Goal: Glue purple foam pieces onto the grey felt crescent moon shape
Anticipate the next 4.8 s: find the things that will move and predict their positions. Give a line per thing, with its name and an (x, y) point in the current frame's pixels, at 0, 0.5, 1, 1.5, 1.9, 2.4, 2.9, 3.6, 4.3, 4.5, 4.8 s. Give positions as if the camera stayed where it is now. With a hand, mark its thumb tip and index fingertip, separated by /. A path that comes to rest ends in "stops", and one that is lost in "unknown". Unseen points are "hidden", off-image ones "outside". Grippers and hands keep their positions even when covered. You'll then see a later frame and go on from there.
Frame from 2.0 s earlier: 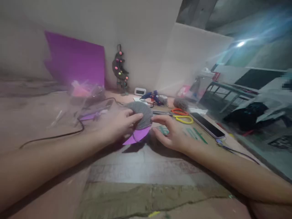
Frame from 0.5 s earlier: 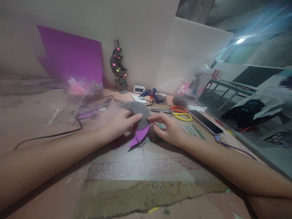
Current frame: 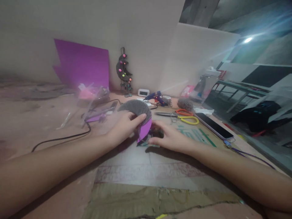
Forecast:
grey and purple crescent moon: (144, 116) (144, 117) (148, 122) (147, 120) (147, 120) (149, 122) (148, 119) (147, 121) (147, 125) stops
left hand: (146, 115)/(143, 124) (144, 114)/(138, 124) (151, 124)/(142, 134) (149, 121)/(142, 132) (149, 121)/(142, 131) (152, 123)/(144, 132) (152, 127)/(152, 129) (149, 119)/(142, 130) (151, 124)/(140, 136) (150, 126)/(140, 137) (150, 122)/(143, 133)
right hand: (147, 141)/(145, 126) (160, 116)/(157, 122) (162, 114)/(160, 119) (155, 123)/(151, 122) (156, 121)/(152, 120) (154, 124)/(157, 129) (158, 120)/(157, 128) (160, 120)/(156, 125) (157, 128)/(151, 126) (158, 129)/(152, 128) (159, 126)/(153, 123)

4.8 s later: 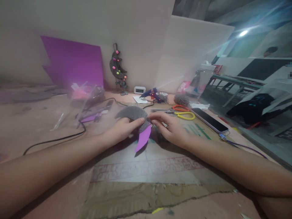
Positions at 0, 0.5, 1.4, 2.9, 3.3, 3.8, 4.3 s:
right hand: (154, 122)/(148, 119) (148, 125)/(149, 123) (157, 110)/(154, 112) (156, 109)/(150, 124) (158, 108)/(158, 111) (158, 113)/(160, 109) (155, 116)/(153, 114)

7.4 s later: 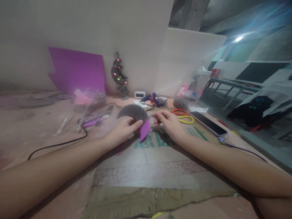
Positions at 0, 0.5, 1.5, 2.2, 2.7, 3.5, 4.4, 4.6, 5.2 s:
grey and purple crescent moon: (141, 117) (141, 117) (142, 117) (141, 116) (141, 115) (135, 117) (134, 116) stops
left hand: (144, 121)/(140, 131) (144, 121)/(140, 131) (144, 122)/(140, 132) (142, 120)/(140, 126) (143, 121)/(142, 124) (142, 118)/(144, 118) (139, 117)/(138, 123) stops
right hand: (155, 113)/(154, 117) (157, 120)/(154, 116) (153, 121)/(152, 117) (154, 121)/(152, 118) (149, 125)/(149, 126) (155, 125)/(147, 126) (156, 125)/(147, 124) (159, 121)/(153, 122) (164, 118)/(163, 117)

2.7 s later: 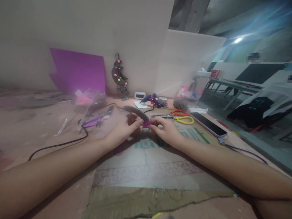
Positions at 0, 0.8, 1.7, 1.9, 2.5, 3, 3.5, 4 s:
grey and purple crescent moon: (141, 116) (136, 118) (134, 117) stops
left hand: (143, 121)/(142, 124) (142, 118)/(144, 118) (139, 117)/(138, 123) (138, 116)/(137, 121) (139, 117)/(138, 121) (140, 116)/(140, 119) (140, 117)/(139, 121) (140, 117)/(138, 122)
right hand: (150, 126)/(149, 127) (155, 125)/(148, 127) (156, 126)/(147, 125) (159, 122)/(153, 122) (164, 119)/(163, 118) (160, 109)/(159, 112) (158, 112)/(161, 106) (164, 107)/(169, 105)

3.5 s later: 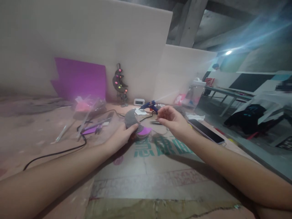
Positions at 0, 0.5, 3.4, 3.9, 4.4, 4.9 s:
blue hot glue gun: (150, 105) (150, 105) hidden (150, 104) (164, 99) (148, 107)
left hand: (139, 124)/(138, 128) (140, 124)/(138, 129) (138, 122)/(141, 119) (138, 123)/(140, 124) (138, 123)/(138, 122) (140, 124)/(139, 125)
right hand: (158, 120)/(160, 114) (163, 115)/(168, 113) unknown

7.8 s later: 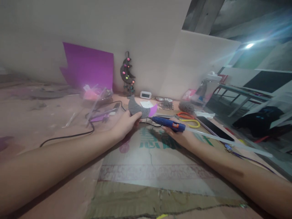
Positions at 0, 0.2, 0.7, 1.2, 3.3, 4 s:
blue hot glue gun: (168, 123) (168, 123) (168, 123) (169, 121) (174, 118) (176, 115)
right hand: (164, 127)/(168, 129) (163, 127)/(168, 129) (164, 126)/(167, 128) (165, 126)/(168, 127) (169, 120)/(170, 122) (172, 117)/(170, 120)

